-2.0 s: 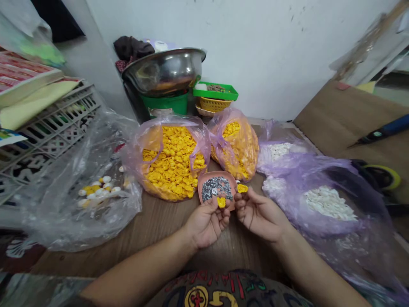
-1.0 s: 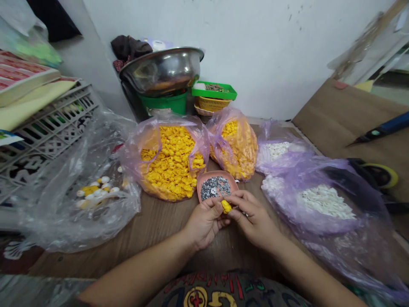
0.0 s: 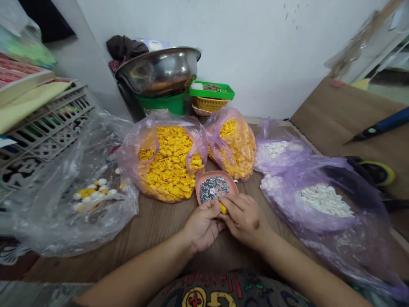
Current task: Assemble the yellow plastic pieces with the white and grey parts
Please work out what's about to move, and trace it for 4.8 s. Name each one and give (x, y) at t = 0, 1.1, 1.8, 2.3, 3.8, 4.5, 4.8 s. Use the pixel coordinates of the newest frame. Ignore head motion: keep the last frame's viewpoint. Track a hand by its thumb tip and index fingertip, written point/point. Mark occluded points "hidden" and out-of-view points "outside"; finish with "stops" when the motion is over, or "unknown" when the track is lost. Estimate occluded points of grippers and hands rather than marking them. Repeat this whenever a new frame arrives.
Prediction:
yellow plastic shell: (222, 208) (225, 204) (229, 206) (225, 203) (223, 201) (241, 214) (247, 217)
white plastic cap: hidden hidden (250, 194) (227, 201) hidden hidden hidden
large purple bag of white pieces: (326, 206) (326, 206) (326, 206) (326, 206) (327, 197) (334, 204) (334, 204)
left hand: (223, 202)/(222, 203) (229, 202)/(222, 197) (231, 204)/(224, 201) (227, 203)/(221, 200) (228, 199)/(223, 196) (251, 217)/(243, 205) (257, 220)/(248, 211)
right hand: (222, 209)/(217, 200) (260, 189)/(250, 190) (251, 194)/(245, 193) (229, 207)/(222, 200) (332, 159)/(327, 157) (316, 187)/(308, 183) (317, 190)/(308, 183)

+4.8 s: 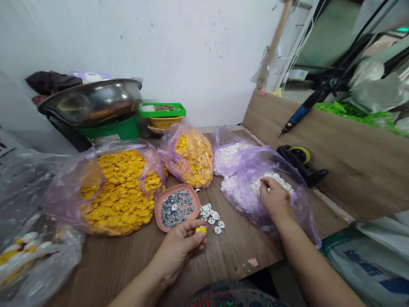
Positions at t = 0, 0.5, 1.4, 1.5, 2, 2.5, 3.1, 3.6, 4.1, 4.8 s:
yellow plastic shell: (201, 230) (198, 225) (184, 222) (191, 228) (192, 230) (192, 232) (193, 235) (196, 239) (195, 237) (200, 234)
white plastic disc with holes: hidden (207, 208) (203, 222) (202, 223) (198, 230) (197, 232) (196, 236) (196, 235) (195, 234) (213, 219)
left hand: (207, 231)/(204, 223) (203, 229)/(200, 217) (189, 224)/(185, 217) (193, 229)/(193, 222) (194, 230)/(194, 222) (196, 234)/(197, 225) (196, 231)/(198, 232) (194, 227)/(195, 227) (192, 227)/(195, 229) (202, 228)/(197, 234)
right hand: (262, 185)/(256, 180) (221, 213)/(206, 208) (199, 251)/(197, 255) (204, 228)/(200, 231) (201, 234)/(188, 225) (197, 234)/(191, 227) (198, 235)/(190, 232) (194, 240)/(192, 229) (194, 239)/(187, 228) (209, 224)/(207, 215)

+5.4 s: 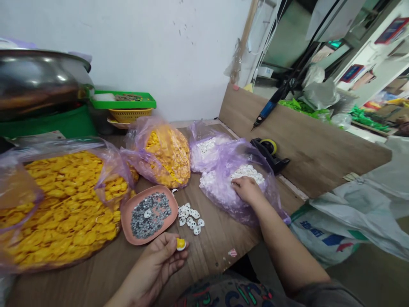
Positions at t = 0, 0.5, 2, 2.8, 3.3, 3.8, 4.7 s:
yellow plastic shell: hidden hidden hidden hidden hidden (140, 230) (148, 240)
right hand: (235, 184)/(233, 181) (196, 234)/(186, 235) (186, 248)/(172, 244) (159, 227)/(161, 228) (158, 228)/(158, 227) (156, 218)/(154, 224) (152, 236)/(151, 241)

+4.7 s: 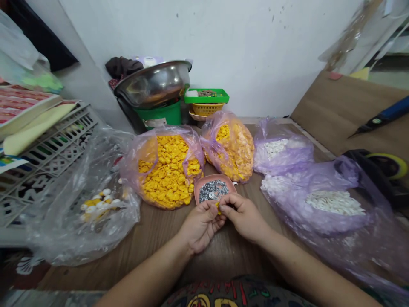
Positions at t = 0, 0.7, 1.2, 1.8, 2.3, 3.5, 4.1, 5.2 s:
yellow plastic shell: (219, 208) (220, 212) (223, 221) (218, 210) stops
left hand: (220, 204)/(219, 203) (220, 203)/(220, 206) (225, 210)/(221, 215) (216, 203)/(217, 205) (218, 205)/(217, 204) (218, 206)/(215, 204) (216, 206)/(214, 204) (217, 212)/(215, 204)
right hand: (221, 206)/(220, 210) (221, 203)/(221, 206) (219, 214)/(222, 208) (231, 161)/(226, 161) (242, 159)/(236, 158) (241, 162)/(232, 160) (241, 165)/(238, 164) (226, 214)/(218, 207)

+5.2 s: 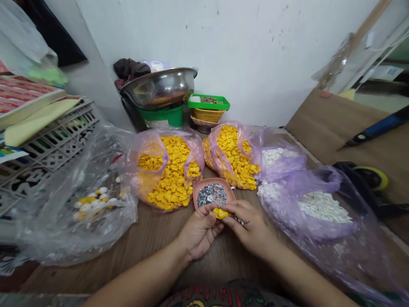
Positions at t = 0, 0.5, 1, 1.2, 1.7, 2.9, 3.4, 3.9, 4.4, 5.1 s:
yellow plastic shell: (219, 214) (217, 215) (219, 220) (219, 221) (225, 227) (223, 218) (225, 218) (233, 224) stops
white plastic cap: hidden hidden hidden hidden hidden (226, 211) (229, 218) (236, 226) (234, 225) hidden
left hand: (217, 214)/(215, 206) (217, 216)/(214, 210) (221, 221)/(215, 213) (221, 223)/(215, 215) (228, 225)/(220, 218) (228, 225)/(222, 216) (228, 224)/(223, 214) (238, 230)/(233, 223) stops
right hand: (226, 216)/(218, 209) (221, 215)/(214, 211) (216, 225)/(212, 216) (220, 224)/(213, 219) (221, 229)/(218, 226) (230, 213)/(219, 204) (228, 220)/(221, 211) (234, 226)/(231, 217) (304, 202)/(299, 200) (291, 197)/(291, 197)

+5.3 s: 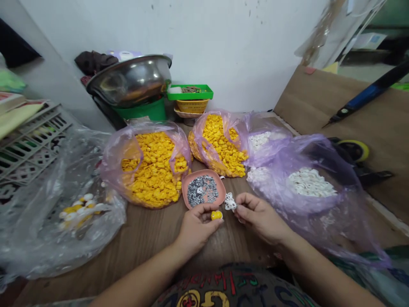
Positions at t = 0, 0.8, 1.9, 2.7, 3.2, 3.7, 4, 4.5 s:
yellow plastic shell: (217, 216) (216, 215) (189, 211) hidden hidden hidden hidden hidden
white plastic disc with holes: (232, 205) (222, 210) (193, 211) hidden hidden hidden hidden hidden
yellow plastic shell: hidden hidden hidden hidden hidden (203, 214) (213, 209) (212, 212)
left hand: (225, 220)/(219, 209) (224, 224)/(214, 210) (190, 208)/(184, 203) (175, 191)/(178, 188) (168, 191)/(174, 188) (209, 216)/(200, 209) (214, 207)/(211, 201) (214, 209)/(214, 203)
right hand: (237, 206)/(239, 206) (222, 213)/(217, 208) (217, 225)/(213, 208) (204, 203)/(204, 205) (207, 198)/(204, 202) (210, 203)/(209, 209) (218, 207)/(215, 212) (216, 205)/(211, 209)

